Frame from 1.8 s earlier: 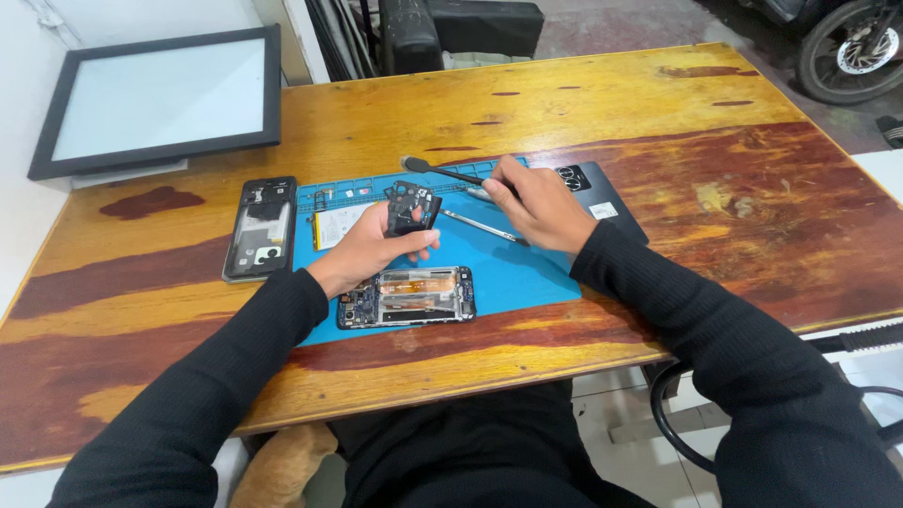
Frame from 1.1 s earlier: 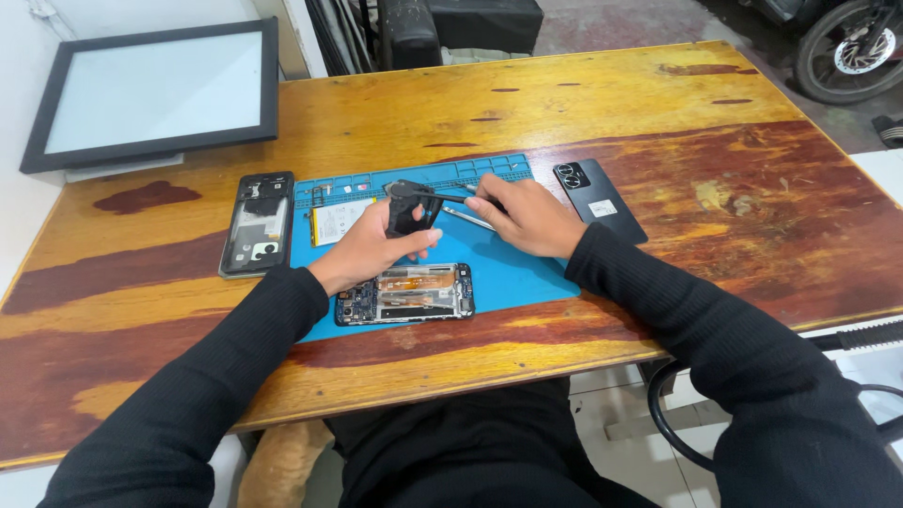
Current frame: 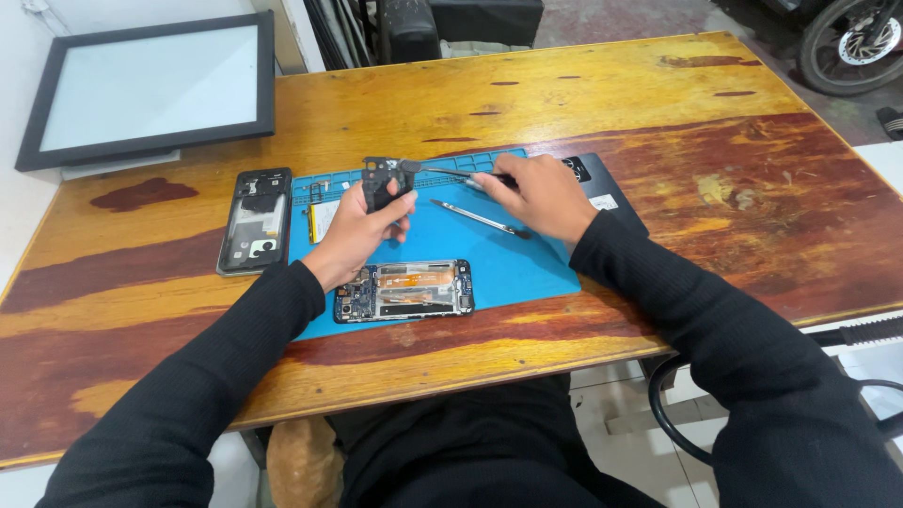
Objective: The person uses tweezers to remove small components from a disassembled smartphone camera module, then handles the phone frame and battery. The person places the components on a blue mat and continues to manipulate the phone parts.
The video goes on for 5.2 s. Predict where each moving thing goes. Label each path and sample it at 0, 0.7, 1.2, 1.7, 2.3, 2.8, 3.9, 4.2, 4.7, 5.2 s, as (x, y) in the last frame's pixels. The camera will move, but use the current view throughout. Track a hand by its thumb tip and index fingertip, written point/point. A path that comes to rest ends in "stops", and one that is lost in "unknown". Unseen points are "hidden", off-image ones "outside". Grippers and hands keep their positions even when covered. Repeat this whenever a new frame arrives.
black plastic camera module cover: (387, 182) (407, 196) (407, 197) (383, 185) (408, 196) (371, 184) (376, 183) (371, 176) (403, 189) (407, 184)
black cleaning brush: (454, 174) (445, 193) (448, 199) (445, 193) (447, 204) (442, 196) (440, 201) stops
left hand: (411, 197)/(392, 200) (423, 215)/(418, 219) (387, 175)/(407, 213) (386, 174)/(401, 201) (383, 179)/(416, 210) (397, 182)/(395, 200) (404, 189)/(395, 187) (405, 190)/(384, 183) (416, 203)/(416, 180) (411, 194)/(420, 188)
right hand: (480, 181)/(505, 191) (470, 199)/(490, 205) (468, 205)/(484, 205) (468, 201)/(488, 205) (465, 210)/(479, 209) (467, 206)/(485, 210) (463, 209)/(480, 203) (464, 208)/(479, 202) (463, 213)/(479, 209) (464, 213)/(478, 211)

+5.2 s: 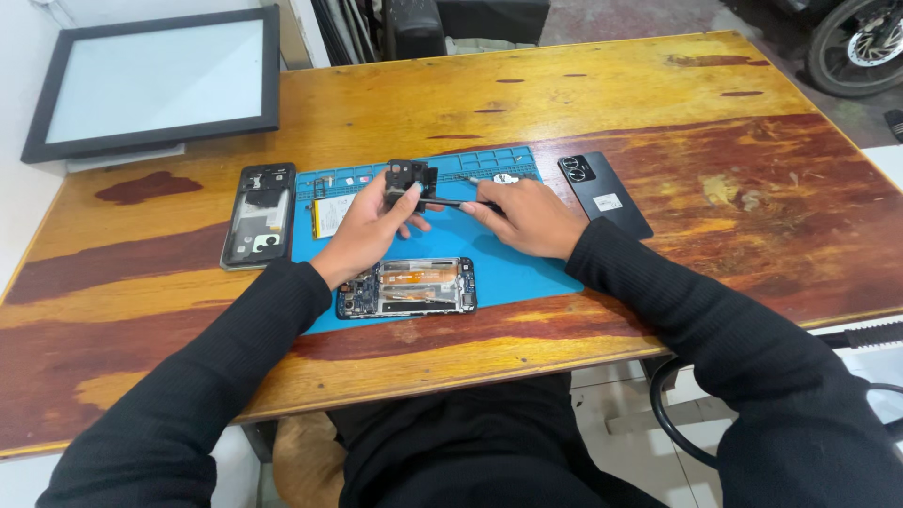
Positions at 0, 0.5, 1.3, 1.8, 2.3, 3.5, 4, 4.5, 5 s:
black plastic camera module cover: (411, 181) (412, 182) (410, 182) (419, 185) (405, 179) (387, 176) (410, 188) (411, 181) (400, 205)
left hand: (415, 191)/(424, 185) (416, 190)/(427, 190) (386, 169)/(419, 189) (409, 188)/(427, 184) (420, 200)/(422, 190) (413, 194)/(405, 176) (415, 189)/(423, 199) (411, 188)/(423, 183) (409, 187)/(404, 216)

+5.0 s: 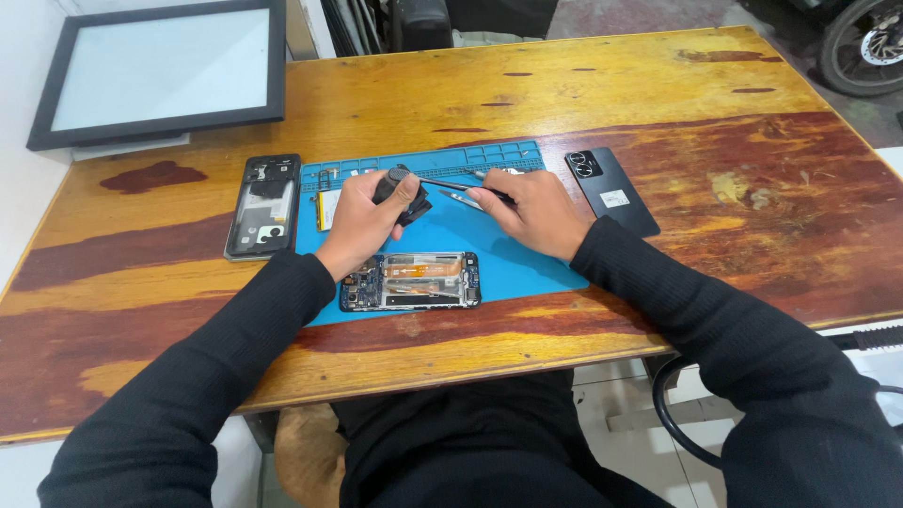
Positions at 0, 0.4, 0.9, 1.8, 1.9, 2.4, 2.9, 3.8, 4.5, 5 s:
black plastic camera module cover: (405, 199) (411, 171) (402, 187) (407, 176) (413, 175) (426, 190) (414, 180) (431, 193) (429, 192) (426, 187)
black cleaning brush: (451, 185) (452, 199) (455, 189) (452, 203) (452, 205) (456, 207) (457, 197) (468, 174) (478, 178) (489, 167)
left hand: (414, 181)/(409, 210) (414, 185)/(420, 162) (421, 189)/(416, 199) (404, 175)/(390, 141) (409, 183)/(404, 150) (418, 179)/(437, 185) (424, 201)/(426, 178) (407, 168)/(439, 185) (434, 207)/(442, 189) (429, 198)/(435, 182)
right hand: (473, 195)/(487, 198) (471, 207)/(478, 204) (475, 198)/(488, 200) (474, 210)/(487, 201) (475, 210)/(486, 202) (475, 210)/(488, 202) (476, 202)/(496, 209) (487, 179)/(516, 200) (497, 184)/(519, 199) (504, 169)/(541, 190)

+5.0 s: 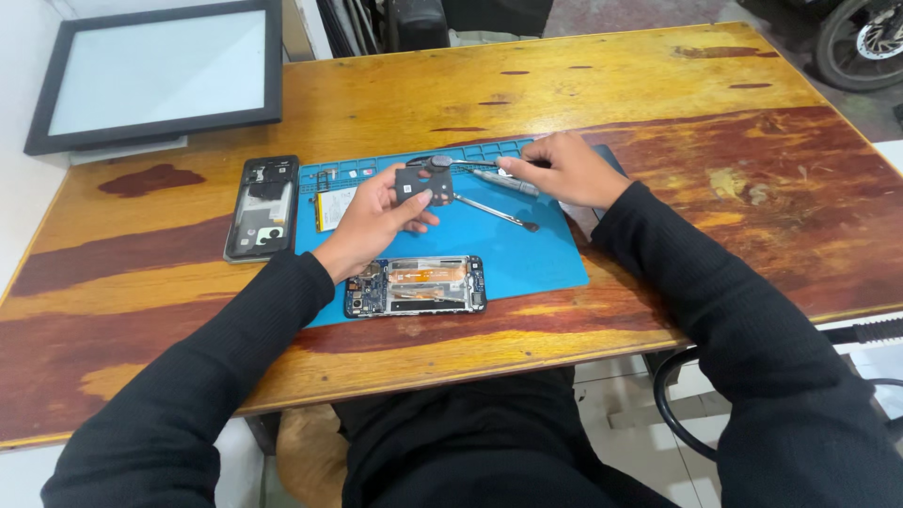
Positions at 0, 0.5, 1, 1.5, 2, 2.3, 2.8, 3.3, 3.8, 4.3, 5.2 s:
black cleaning brush: (487, 164) (487, 165) (483, 169) (484, 163) (484, 167) (478, 177) (473, 190) (464, 195) (471, 182) (477, 176) (488, 168)
left hand: (427, 196)/(433, 180) (423, 195)/(429, 179) (426, 198)/(431, 180) (425, 196)/(433, 181) (424, 195)/(430, 179) (416, 182)/(428, 175) (399, 167)/(426, 174) (401, 170)/(429, 174) (404, 170)/(431, 182) (404, 168)/(429, 180) (415, 182)/(434, 176)
right hand: (501, 165)/(540, 186) (503, 166)/(532, 184) (499, 171)/(526, 185) (502, 166)/(535, 183) (501, 168)/(525, 183) (496, 180)/(532, 201) (489, 194)/(530, 203) (481, 199)/(502, 203) (489, 187)/(514, 204) (495, 181)/(525, 196) (505, 173)/(540, 187)

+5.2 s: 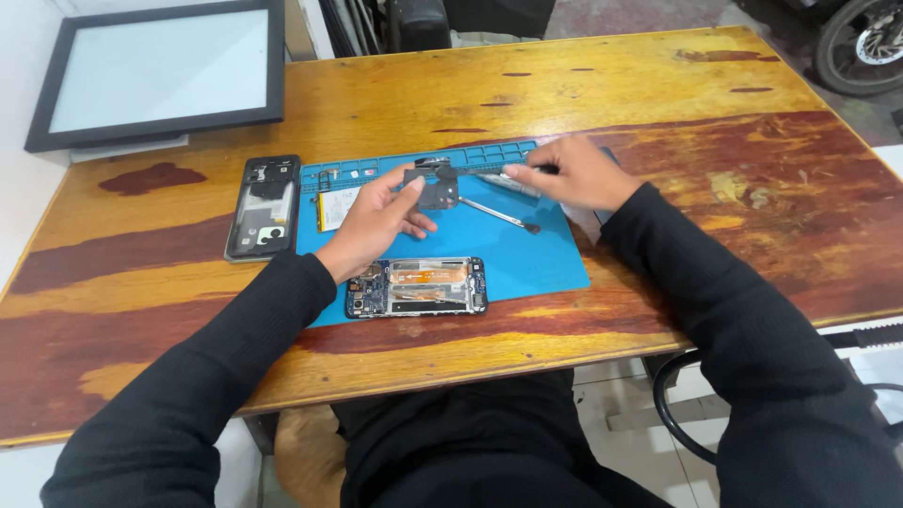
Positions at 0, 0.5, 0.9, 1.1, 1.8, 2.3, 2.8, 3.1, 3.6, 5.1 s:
black plastic camera module cover: (430, 186) (433, 192) (436, 191) (437, 193) (421, 221) (427, 223) (433, 223) stops
black cleaning brush: (492, 169) (485, 175) (493, 168) (481, 170) (497, 169) (481, 210) (480, 223) (488, 213) (489, 210) (480, 202)
left hand: (419, 183)/(437, 177) (428, 196)/(437, 170) (429, 194)/(436, 169) (429, 197)/(439, 172) (408, 244)/(432, 230) (404, 244)/(418, 222) (409, 247)/(422, 227) (409, 245)/(424, 226) (409, 245)/(422, 225) (411, 244)/(408, 234)
right hand: (509, 174)/(543, 189) (503, 180)/(532, 191) (509, 171)/(533, 181) (497, 177)/(525, 188) (511, 172)/(548, 183) (488, 204)/(514, 211) (485, 217)/(513, 221) (503, 203)/(548, 203) (502, 201)/(543, 201) (491, 194)/(525, 202)

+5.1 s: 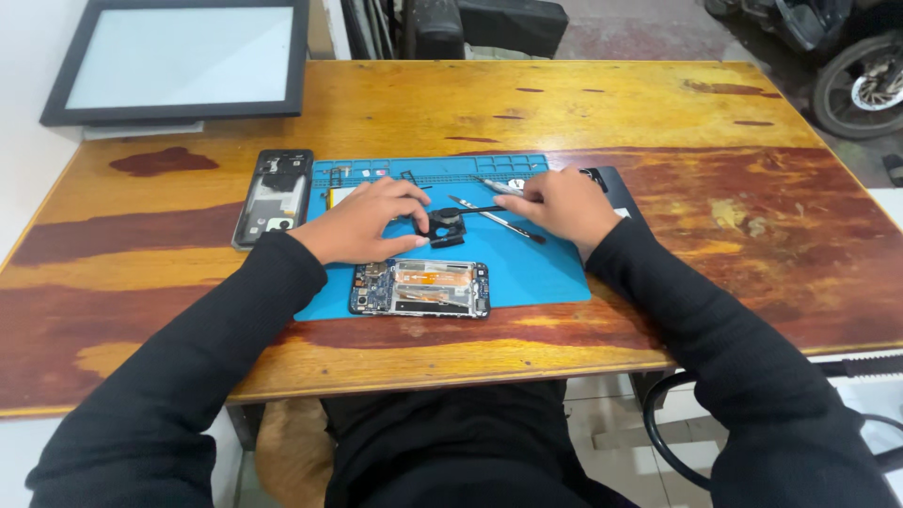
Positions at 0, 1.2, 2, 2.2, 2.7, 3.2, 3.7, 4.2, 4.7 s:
black cleaning brush: (488, 209) (480, 218) (480, 214) (479, 211) (477, 217) (475, 224) (480, 223) (488, 217) (487, 213)
right hand: (499, 202)/(531, 212) (500, 216)/(510, 210) (508, 220)/(488, 211) (506, 217)/(488, 209) (497, 224)/(469, 212) (496, 231)/(470, 221) (508, 229)/(480, 219) (508, 222)/(485, 211) (505, 214)/(492, 205)

